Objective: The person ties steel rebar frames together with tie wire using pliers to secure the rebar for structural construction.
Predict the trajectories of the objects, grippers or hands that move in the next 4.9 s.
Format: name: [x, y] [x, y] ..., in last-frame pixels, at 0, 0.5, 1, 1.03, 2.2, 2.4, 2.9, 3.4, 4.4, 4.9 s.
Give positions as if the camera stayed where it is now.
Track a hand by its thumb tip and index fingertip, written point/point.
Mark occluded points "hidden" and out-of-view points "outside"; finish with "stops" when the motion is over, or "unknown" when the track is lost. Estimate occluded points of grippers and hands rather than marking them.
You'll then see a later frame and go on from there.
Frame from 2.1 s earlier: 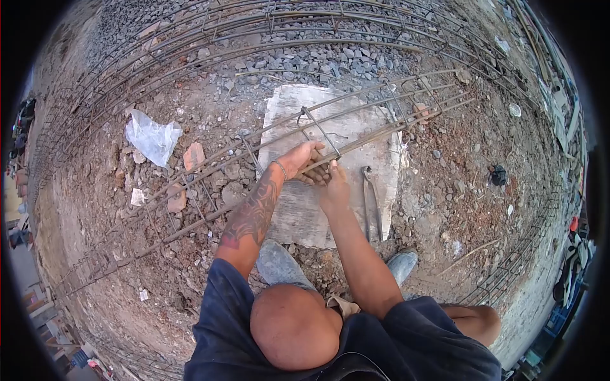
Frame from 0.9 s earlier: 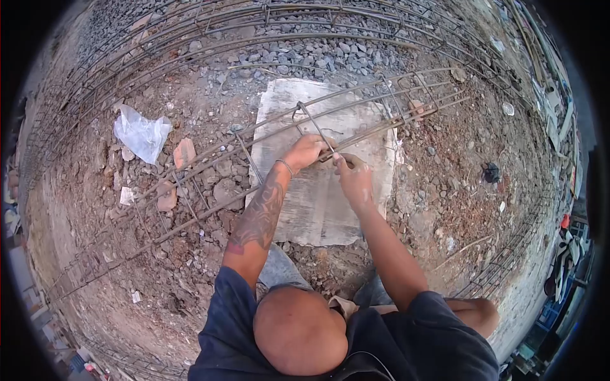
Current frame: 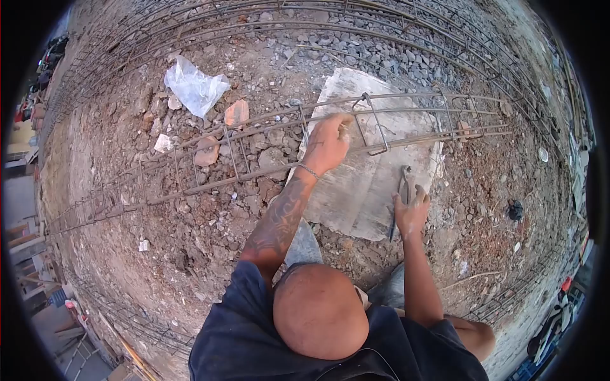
long steel tying pliers: [402, 193] [408, 193] [324, 201] [323, 200] [351, 165] [341, 187] [358, 197] stops
left hand: [346, 131]/[350, 121] [308, 172]/[307, 157] [333, 187]/[324, 198] [334, 187]/[324, 198] [295, 158]/[286, 165] [297, 158]/[288, 165] [309, 166]/[315, 160] [306, 169]/[310, 164] [308, 164]/[309, 157] [265, 146]/[263, 141]
right hand: [402, 195]/[419, 186] [397, 219]/[405, 216] [331, 222]/[339, 229] [330, 222]/[339, 229] [385, 171]/[391, 163] [359, 211]/[370, 204] [369, 214]/[371, 201] [331, 156]/[317, 157] [326, 162]/[328, 157] [303, 192]/[320, 175]

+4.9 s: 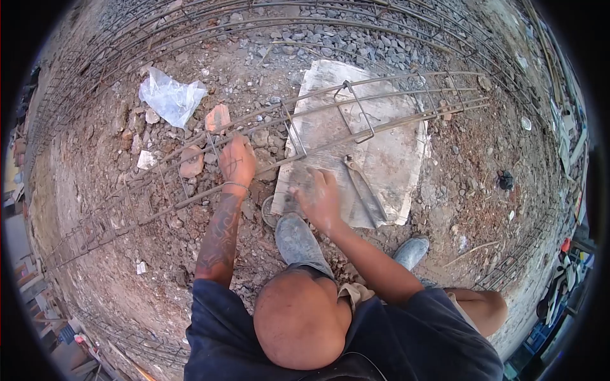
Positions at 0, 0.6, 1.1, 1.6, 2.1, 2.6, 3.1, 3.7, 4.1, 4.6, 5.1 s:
long steel tying pliers: [362, 187] [386, 170] [389, 46] [381, 34] [322, 25] [314, 25] [326, 31] [313, 35] [311, 28] [329, 24] [348, 12]
left hand: [251, 149]/[248, 143] [308, 102]/[300, 85] [322, 55]/[311, 46] [380, 61]/[370, 45] [325, 12]/[337, 19] [316, 24]/[326, 31] [328, 43]/[338, 44] [326, 42]/[335, 45] [294, 42]/[321, 35] [315, 30]/[343, 45] [375, 53]/[363, 46]
right hand: [297, 190]/[312, 170] [403, 180]/[410, 182] [414, 73]/[410, 64] [396, 49]/[386, 50] [365, 4]/[354, 4] outside/[319, 1] [313, 13]/[317, 12] [296, 25]/[304, 21] [297, 23]/[302, 3] [310, 8]/[330, 11] outside/[360, 10]

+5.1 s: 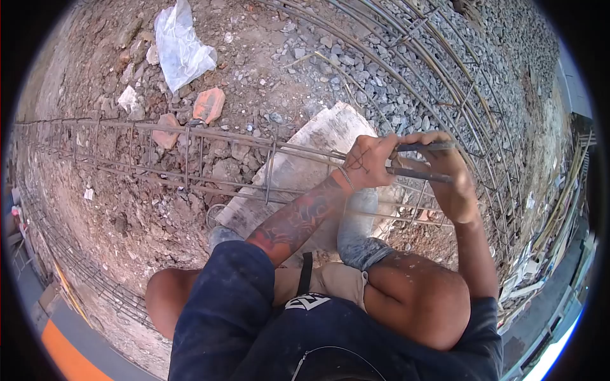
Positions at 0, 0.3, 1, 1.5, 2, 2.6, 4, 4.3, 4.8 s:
long steel tying pliers: [402, 160] [400, 187] [395, 193] [401, 186] [396, 203] [383, 197] [379, 200] stops
short twisted piece of tie wire: [350, 158] [349, 158] [354, 161] [348, 158] [353, 162] [356, 164] [342, 161] [341, 157] [336, 156]
left hand: [398, 165]/[394, 149] [397, 184]/[391, 171] [399, 199]/[406, 189] [395, 185]/[402, 165] [387, 206]/[387, 194] [391, 204]/[399, 196] [352, 160]/[352, 154] [351, 154]/[349, 149] [337, 145]/[331, 143]
right hand: [461, 172]/[424, 137] [384, 196]/[403, 207] [399, 215]/[404, 222] [397, 183]/[405, 198] [386, 207]/[396, 227] [390, 215]/[398, 210] [388, 202]/[392, 188] [356, 156]/[351, 166] [356, 160]/[352, 160]

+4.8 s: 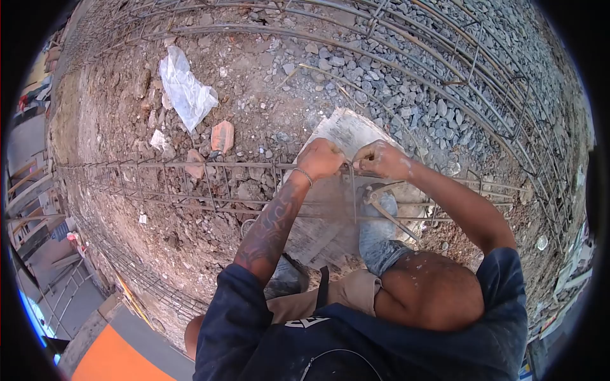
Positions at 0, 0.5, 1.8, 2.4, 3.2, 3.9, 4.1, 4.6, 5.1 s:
long steel tying pliers: [387, 205] [387, 205] [387, 205] [389, 208] [338, 165] [262, 150] [253, 157] [316, 183] [312, 199]
left hand: [341, 153]/[337, 152] [332, 180]/[327, 171] [351, 175]/[347, 170] [391, 211]/[376, 209] [295, 157]/[317, 160] [256, 138]/[268, 142] [258, 140]/[265, 145] [308, 160]/[325, 170] [308, 175]/[313, 185]
right hand: [355, 169]/[356, 167] [359, 168]/[357, 165] [361, 167]/[361, 162] [381, 122]/[385, 126] [345, 146]/[341, 135] [225, 139]/[231, 126] [213, 161]/[241, 165] [310, 216]/[325, 211] [310, 231]/[318, 227]

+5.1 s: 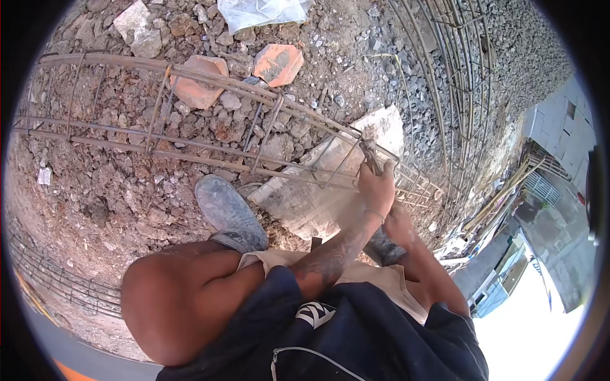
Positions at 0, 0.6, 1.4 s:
long steel tying pliers: [379, 181] [392, 167] [368, 181]
left hand: [388, 161]/[376, 167] [397, 148]/[399, 158] [378, 176]/[363, 174]
right hand: [380, 209]/[378, 205] [402, 189]/[408, 205] [355, 202]/[358, 191]

